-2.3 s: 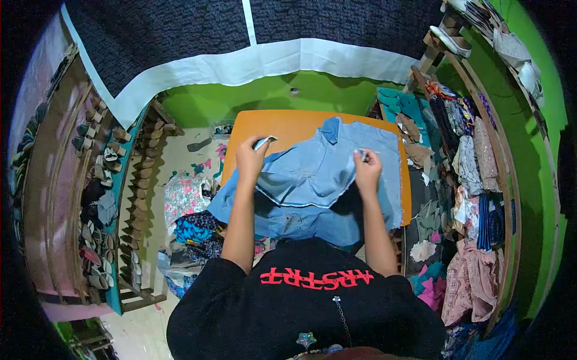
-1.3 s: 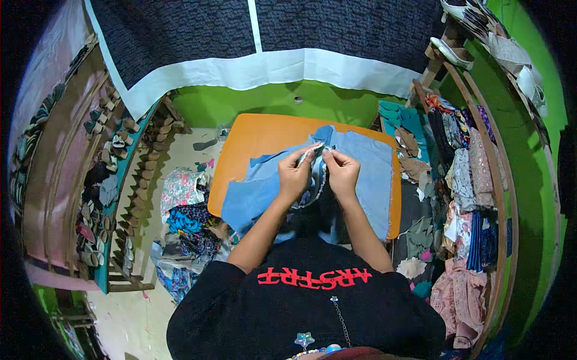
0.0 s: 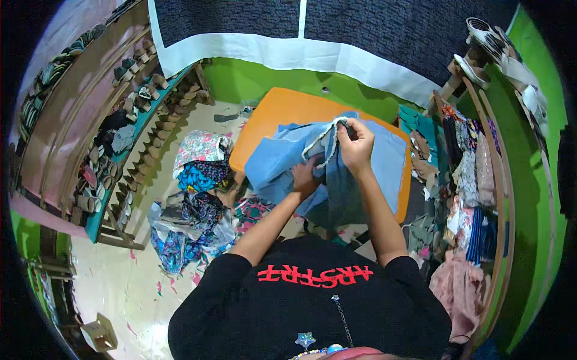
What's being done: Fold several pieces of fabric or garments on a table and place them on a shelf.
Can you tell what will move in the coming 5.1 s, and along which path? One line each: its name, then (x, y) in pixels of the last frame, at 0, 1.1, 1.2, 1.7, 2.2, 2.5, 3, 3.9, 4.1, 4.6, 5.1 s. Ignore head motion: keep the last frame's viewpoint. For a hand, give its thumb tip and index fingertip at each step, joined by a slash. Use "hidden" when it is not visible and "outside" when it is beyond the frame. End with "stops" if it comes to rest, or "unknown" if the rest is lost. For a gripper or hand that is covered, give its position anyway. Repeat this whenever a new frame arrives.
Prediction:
light blue denim fabric: (323, 171) (211, 269) (206, 271) (191, 282) (261, 275) (258, 266) (258, 246) (325, 150) (341, 124) (327, 158) (325, 158)
left hand: (317, 172)/(310, 157) (123, 283)/(126, 277) (117, 292)/(119, 283) (146, 289)/(143, 284) (198, 253)/(200, 254) (185, 211)/(184, 208) (183, 169)/(173, 147) (289, 66)/(291, 59) (303, 30)/(301, 31) (308, 141)/(296, 120) (281, 180)/(277, 176)
right hand: (339, 125)/(338, 126) (224, 253)/(227, 249) (209, 266)/(208, 258) (278, 236)/(278, 231) (329, 249)/(330, 248) (352, 254)/(359, 248) (398, 235)/(409, 228) (400, 138)/(403, 134) (415, 106)/(422, 97) (361, 166)/(385, 163) (351, 198)/(360, 203)

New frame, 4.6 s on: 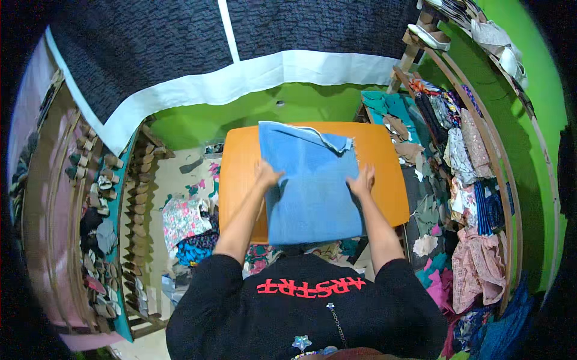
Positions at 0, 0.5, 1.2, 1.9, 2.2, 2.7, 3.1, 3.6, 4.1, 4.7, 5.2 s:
light blue denim fabric: (311, 184) (309, 185) (314, 211) (336, 196) (332, 173) (336, 135) (327, 130) (315, 53) (301, 175) (300, 187) (301, 197)
left hand: (285, 175)/(263, 157) (276, 228)/(269, 224) (252, 230)/(249, 212) (187, 98)/(171, 66) (217, 77)/(199, 55) (204, 42)/(193, 23) (205, 20)/(191, 4) outside (260, 228)/(256, 226) (256, 243)/(255, 246) (249, 248)/(254, 246)
right hand: (347, 179)/(369, 166) (349, 213)/(359, 212) (377, 216)/(375, 200) (446, 114)/(443, 97) (429, 86)/(424, 74) (437, 63)/(437, 55) (417, 54)/(408, 46) (403, 15)/(399, 8) (344, 216)/(352, 191) (351, 227)/(353, 219) (359, 236)/(358, 231)

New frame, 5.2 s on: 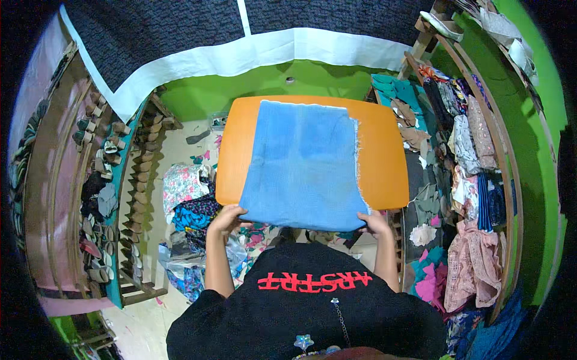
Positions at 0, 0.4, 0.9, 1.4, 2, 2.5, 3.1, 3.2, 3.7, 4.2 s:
light blue denim fabric: (304, 166) (308, 131) (306, 136) (313, 136) (333, 142) (331, 139) (328, 140) (331, 140) (330, 138) (327, 144)
left hand: (245, 210)/(251, 209) (251, 106)/(253, 108) (278, 153)/(274, 155) (297, 152)/(292, 145) (346, 184)/(341, 168) (332, 169)/(329, 148) (309, 152)/(303, 155) (308, 149)/(306, 150) (308, 156)/(319, 145) (306, 156)/(311, 147)
right hand: (357, 215)/(357, 210) (369, 115)/(369, 115) (302, 161)/(307, 148) (308, 161)/(311, 151) (347, 161)/(352, 151) (349, 153)/(358, 143) (328, 161)/(332, 145) (340, 158)/(337, 147) (355, 154)/(344, 142) (349, 154)/(337, 142)

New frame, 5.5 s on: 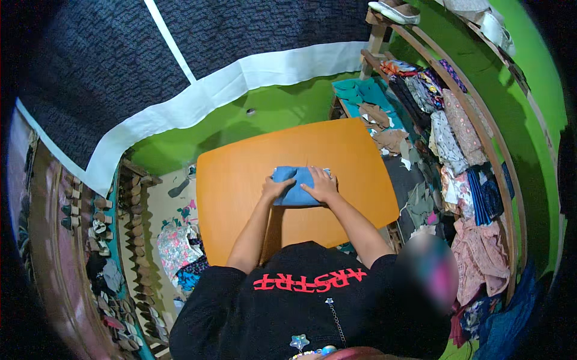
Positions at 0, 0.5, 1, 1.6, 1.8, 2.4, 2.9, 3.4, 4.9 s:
light blue denim fabric: (299, 186) (316, 201) (363, 163) (384, 78) (394, 65) (404, 59) (398, 69) (404, 71) (398, 63)
left hand: (287, 182)/(271, 179) (311, 188)/(301, 177) (371, 142)/(371, 131) (382, 93)/(381, 86) (404, 95)/(403, 88) (398, 91)/(398, 87) (389, 66)/(379, 67) (397, 77)/(389, 71) (278, 210)/(273, 206)
right hand: (303, 188)/(312, 167) (320, 206)/(335, 183) (375, 178)/(374, 154) (401, 75)/(395, 75) (402, 63)/(400, 63) (406, 63)/(412, 77) (401, 75)/(403, 88) (405, 73)/(414, 72) (309, 210)/(307, 208)

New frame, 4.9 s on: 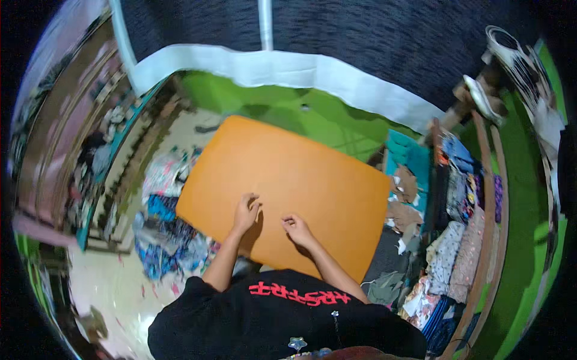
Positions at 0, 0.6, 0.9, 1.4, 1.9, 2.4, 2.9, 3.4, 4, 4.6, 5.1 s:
pink and green floral fabric: (166, 175) (166, 175) (166, 175) (174, 180) (155, 172) (146, 145) (163, 123) (276, 189) (284, 190) (270, 195) (249, 194)
left hand: (259, 204)/(258, 198) (179, 238)/(178, 237) (176, 242)/(176, 240) (175, 216)/(172, 215) (145, 182)/(158, 179) (117, 142)/(122, 140) (154, 108)/(159, 105) (273, 272)/(275, 267) (261, 190)/(258, 195) (251, 186)/(251, 178) (230, 238)/(226, 237)
right hand: (284, 223)/(285, 219) (184, 242)/(185, 237) (182, 208)/(183, 205) (193, 190)/(202, 189) (153, 167)/(156, 170) (147, 132)/(145, 130) (203, 190)/(203, 186) (324, 244)/(331, 243) (290, 243)/(291, 238) (306, 204)/(315, 201) (277, 192)/(293, 185)

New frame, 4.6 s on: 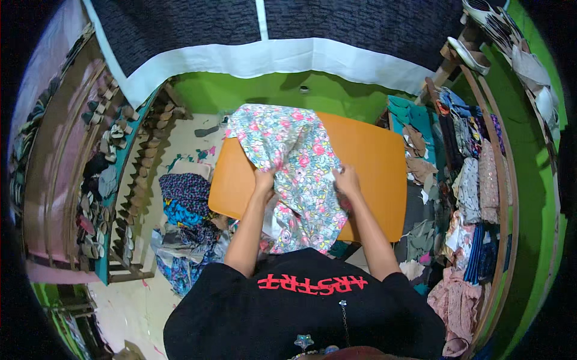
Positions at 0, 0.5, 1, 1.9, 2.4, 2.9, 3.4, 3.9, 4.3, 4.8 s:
pink and green floral fabric: (296, 173) (274, 178) (262, 186) (218, 251) (237, 348) (298, 357) (292, 312) (301, 287) (295, 287) (297, 221)
left hand: (278, 167)/(275, 160) (270, 222)/(266, 222) (206, 208)/(210, 204) (156, 237)/(163, 222) (95, 274)/(105, 258) (163, 244)/(185, 246) (185, 238)/(202, 236) (194, 217)/(196, 210) (147, 202)/(150, 190) (197, 112)/(198, 100)
right hand: (333, 172)/(340, 169) (301, 169)/(314, 159) (324, 183)/(322, 178) (301, 243)/(298, 240) (438, 332)/(433, 322) (473, 344)/(471, 337) (422, 281)/(423, 271) (428, 258)/(428, 253) (463, 242)/(465, 234) (431, 170)/(431, 163)

